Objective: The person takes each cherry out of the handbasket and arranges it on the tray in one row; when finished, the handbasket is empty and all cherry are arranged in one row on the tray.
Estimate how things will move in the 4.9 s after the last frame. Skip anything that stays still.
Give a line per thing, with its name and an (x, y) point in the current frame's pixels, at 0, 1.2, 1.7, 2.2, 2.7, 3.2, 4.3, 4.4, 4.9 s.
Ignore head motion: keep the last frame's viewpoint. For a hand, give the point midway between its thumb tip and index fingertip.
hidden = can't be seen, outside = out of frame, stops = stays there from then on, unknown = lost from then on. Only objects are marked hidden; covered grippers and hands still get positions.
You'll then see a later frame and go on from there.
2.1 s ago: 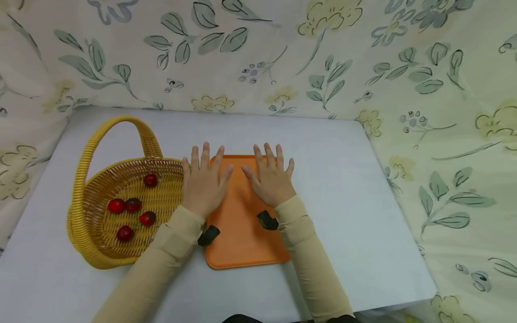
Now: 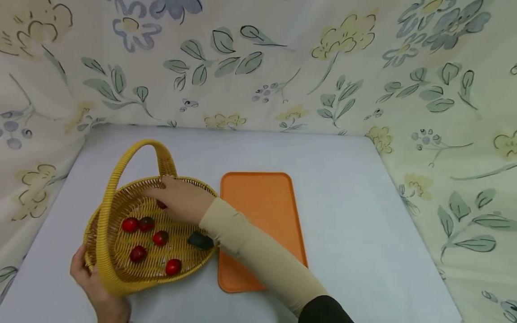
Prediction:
dark red cherry: (162, 204) (238, 251) (228, 256) stops
red and black cherry: (161, 238) (161, 238) (161, 238) (161, 238) (161, 238) (161, 238) hidden hidden (191, 209)
right hand: (153, 203) (232, 253) (223, 258) (223, 258) (225, 258) (206, 227) (152, 239) (152, 239) (181, 216)

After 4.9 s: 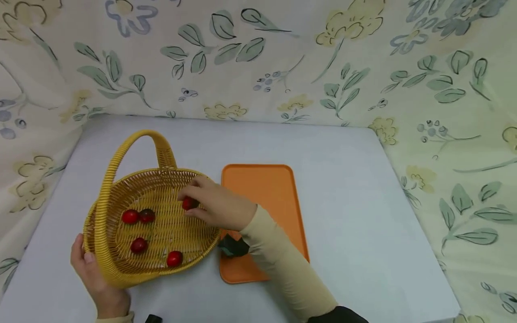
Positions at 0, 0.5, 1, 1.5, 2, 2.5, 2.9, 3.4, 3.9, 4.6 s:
red and black cherry: (190, 203) (245, 209) (250, 246) (246, 250) stops
red and black cherry: (147, 215) (147, 215) (147, 215) (147, 215) (147, 215) (147, 215) (147, 215) (147, 215) (166, 205) (195, 190)
right hand: (180, 210) (241, 211) (248, 248) (243, 252) (243, 253) (234, 230) (168, 215) (137, 219) (137, 222) (189, 196)

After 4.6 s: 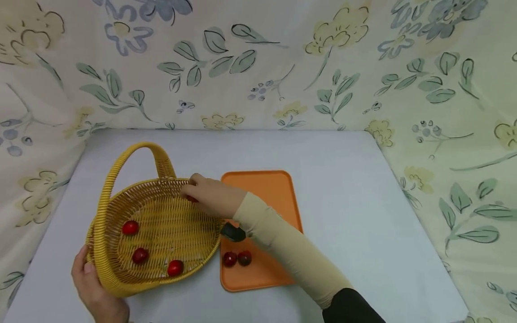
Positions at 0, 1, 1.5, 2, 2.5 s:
red and black cherry: (191, 196) (263, 252) (258, 257) stops
right hand: (186, 203) (261, 254) (256, 259) (256, 254) (201, 230)

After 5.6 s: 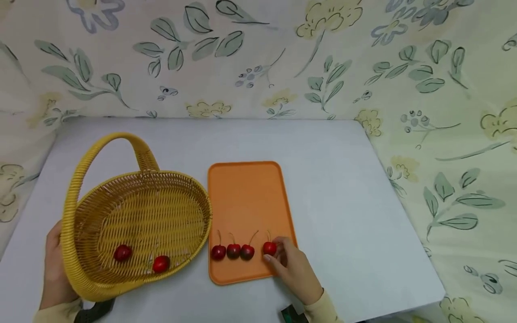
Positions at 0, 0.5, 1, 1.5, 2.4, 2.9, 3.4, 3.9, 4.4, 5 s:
bright red cherry: (162, 264) (162, 264) (162, 264) (162, 264) hidden hidden (243, 222) (277, 242) (275, 244) (275, 251)
right hand: (267, 251) (261, 252) (265, 249) (205, 233) (149, 274) (154, 263) (236, 221) (272, 239) (270, 240) (257, 227)

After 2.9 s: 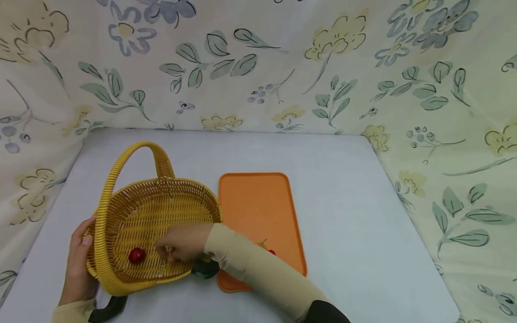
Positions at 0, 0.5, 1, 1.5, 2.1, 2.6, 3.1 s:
bright red cherry: hidden (251, 226) (284, 250) (282, 251) (282, 257) stops
right hand: (166, 264) (245, 225) (279, 247) (277, 248) (265, 232) (137, 260) (123, 270)

